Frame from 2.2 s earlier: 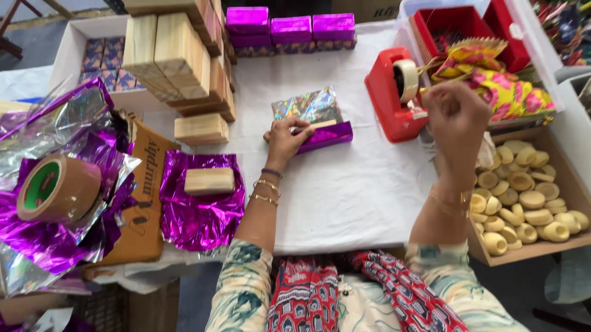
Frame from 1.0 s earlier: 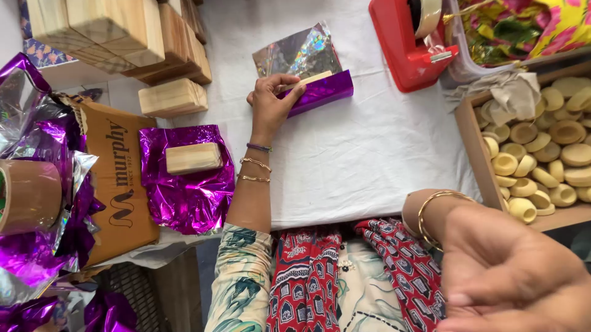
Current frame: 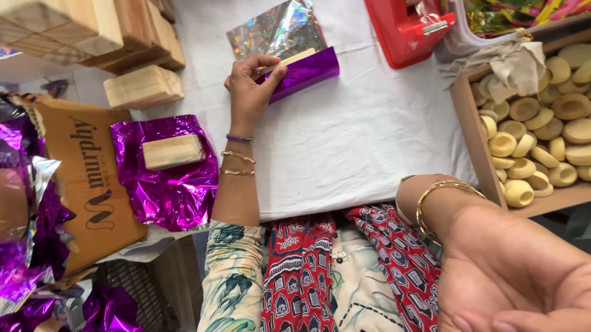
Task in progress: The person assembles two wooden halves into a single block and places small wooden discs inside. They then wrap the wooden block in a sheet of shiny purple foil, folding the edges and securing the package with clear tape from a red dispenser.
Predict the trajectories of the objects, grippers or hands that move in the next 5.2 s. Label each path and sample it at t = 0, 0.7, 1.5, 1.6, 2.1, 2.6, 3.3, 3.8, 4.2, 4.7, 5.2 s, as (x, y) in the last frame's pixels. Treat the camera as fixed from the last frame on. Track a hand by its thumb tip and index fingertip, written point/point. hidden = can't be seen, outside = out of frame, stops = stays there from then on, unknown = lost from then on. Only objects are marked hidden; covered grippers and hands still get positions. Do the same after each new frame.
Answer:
purple foil sheet with silver backing: (285, 50) (290, 51) (286, 43) (290, 42) (295, 39) (295, 36) (294, 35) (296, 36) stops
wooden block: (295, 58) (298, 60) (296, 52) (301, 51) (304, 45) (305, 41) (304, 40) (305, 42) stops
left hand: (284, 66)/(276, 61) (288, 67)/(279, 61) (291, 62)/(283, 58) (293, 61)/(285, 58) (296, 55)/(287, 50) (297, 52)/(289, 47) stops
right hand: (483, 328)/outside outside/(459, 311) (326, 300)/(328, 296) (291, 266)/(291, 262) (281, 207)/(268, 208) outside outside outside outside (467, 13)/(464, 10) (457, 28)/(453, 29)

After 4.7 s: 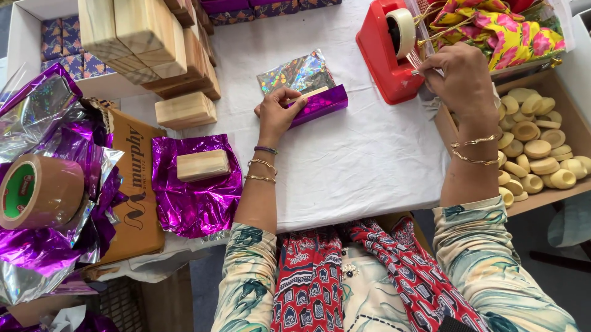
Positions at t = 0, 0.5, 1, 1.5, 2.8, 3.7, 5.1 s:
wooden block: (313, 93) (312, 94) (312, 93) (313, 94) (303, 102) stops
piece of clear tape: (415, 62) (413, 65) (413, 65) (414, 66) (303, 101) (306, 94) (301, 109)
left hand: (307, 100)/(299, 98) (306, 101)/(299, 99) (306, 101)/(300, 98) (307, 100)/(300, 98) (308, 104)/(299, 103) (307, 105)/(299, 102) (296, 109)/(295, 108)
right hand: (425, 71)/(423, 69) (420, 81)/(418, 81) (418, 82)/(417, 80) (418, 84)/(417, 81) (314, 100)/(307, 98) (313, 93)/(309, 89) (305, 113)/(320, 74)

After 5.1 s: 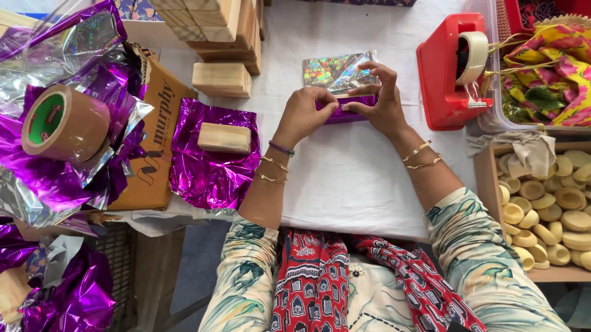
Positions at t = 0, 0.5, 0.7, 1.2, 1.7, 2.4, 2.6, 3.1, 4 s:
left hand: (336, 101)/(334, 100) (339, 105)/(340, 103) (340, 101)/(340, 100) (337, 92)/(340, 88) (337, 100)/(334, 82) (338, 93)/(328, 74) (337, 87)/(325, 70) (335, 91)/(328, 74) (338, 95)/(333, 63)
right hand: (343, 107)/(371, 71) (345, 103)/(370, 72) (345, 103)/(369, 72) (344, 105)/(365, 78) (345, 102)/(365, 77) (342, 104)/(363, 79) (343, 101)/(364, 76) (345, 94)/(365, 65) (345, 93)/(360, 57)

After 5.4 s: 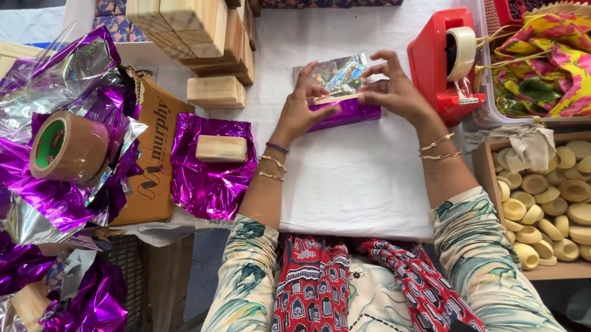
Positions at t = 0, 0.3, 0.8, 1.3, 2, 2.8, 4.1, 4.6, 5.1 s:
left hand: (336, 106)/(317, 62) (333, 127)/(321, 64) (335, 117)/(315, 64) (320, 91)/(310, 63) (330, 95)/(319, 57) (331, 95)/(323, 51) (307, 84)/(306, 72) (343, 96)/(343, 73) (341, 103)/(343, 72)
right hand: (361, 95)/(371, 61) (372, 114)/(384, 50) (352, 105)/(381, 46) (347, 105)/(367, 56) (343, 126)/(361, 57) (345, 115)/(359, 59) (369, 84)/(366, 71) (362, 94)/(361, 72) (351, 105)/(356, 69)

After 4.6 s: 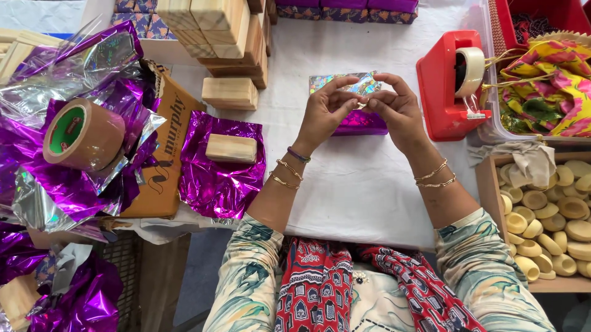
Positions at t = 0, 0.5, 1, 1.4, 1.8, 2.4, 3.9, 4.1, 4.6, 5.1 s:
left hand: (356, 101)/(357, 79) (354, 108)/(358, 78) (356, 107)/(359, 96) (357, 110)/(356, 104) (358, 107)/(358, 100) (361, 102)/(362, 103) (347, 137)/(344, 94) (347, 137)/(344, 93) (346, 136)/(342, 89) (347, 135)/(341, 88)
right hand: (374, 101)/(374, 79) (363, 110)/(370, 76) (365, 107)/(374, 74) (365, 110)/(370, 74) (367, 106)/(379, 66) (366, 107)/(368, 96) (363, 107)/(360, 109) (363, 101)/(362, 103) (362, 107)/(359, 110) (357, 102)/(360, 103)

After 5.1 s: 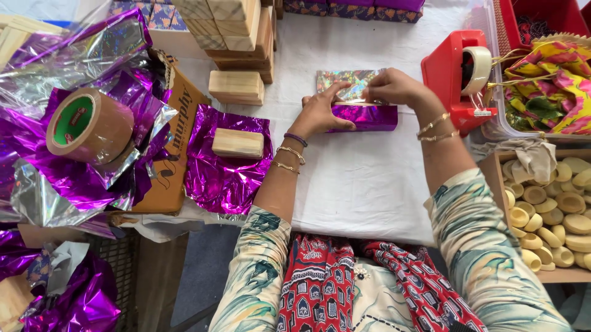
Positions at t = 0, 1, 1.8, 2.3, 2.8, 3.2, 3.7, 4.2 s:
left hand: (356, 131)/(350, 84) (332, 94)/(313, 55) (337, 93)/(321, 55) (358, 143)/(361, 77) (351, 123)/(344, 94) (351, 129)/(348, 91) (342, 127)/(339, 90) (334, 123)/(340, 92)
right hand: (365, 99)/(367, 100) (385, 83)/(395, 56) (379, 96)/(397, 50) (372, 96)/(396, 55) (385, 83)/(391, 64) (374, 106)/(369, 78) (370, 117)/(365, 89) (370, 112)/(368, 98)

